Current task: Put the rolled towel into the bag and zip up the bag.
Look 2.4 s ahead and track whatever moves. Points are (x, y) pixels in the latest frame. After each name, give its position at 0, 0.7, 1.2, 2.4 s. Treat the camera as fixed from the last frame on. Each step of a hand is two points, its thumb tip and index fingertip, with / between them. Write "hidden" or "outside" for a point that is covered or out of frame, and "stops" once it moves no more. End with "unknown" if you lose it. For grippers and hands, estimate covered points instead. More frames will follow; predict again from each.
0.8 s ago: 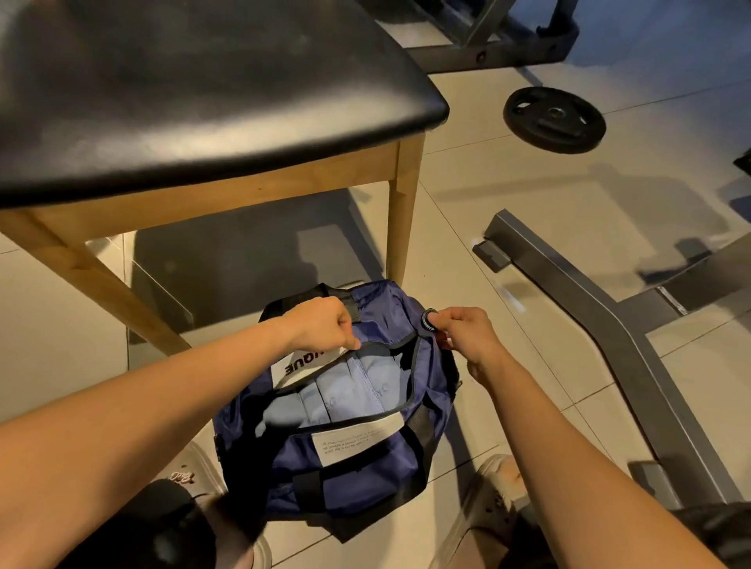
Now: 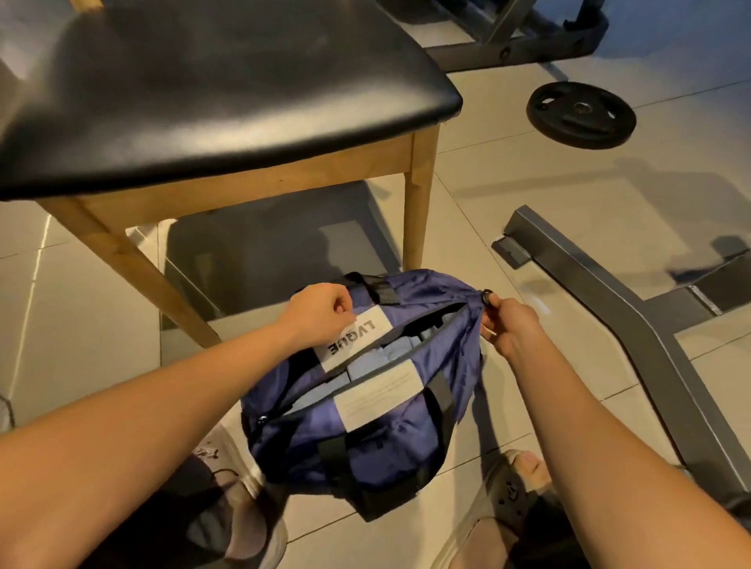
left hand: (347, 316)/(346, 316) (246, 401)/(227, 352) (231, 396)/(218, 353) (232, 377)/(239, 377)
right hand: (489, 306)/(485, 300) (487, 308)/(489, 306) (358, 311)/(356, 325) (392, 332)/(406, 333)

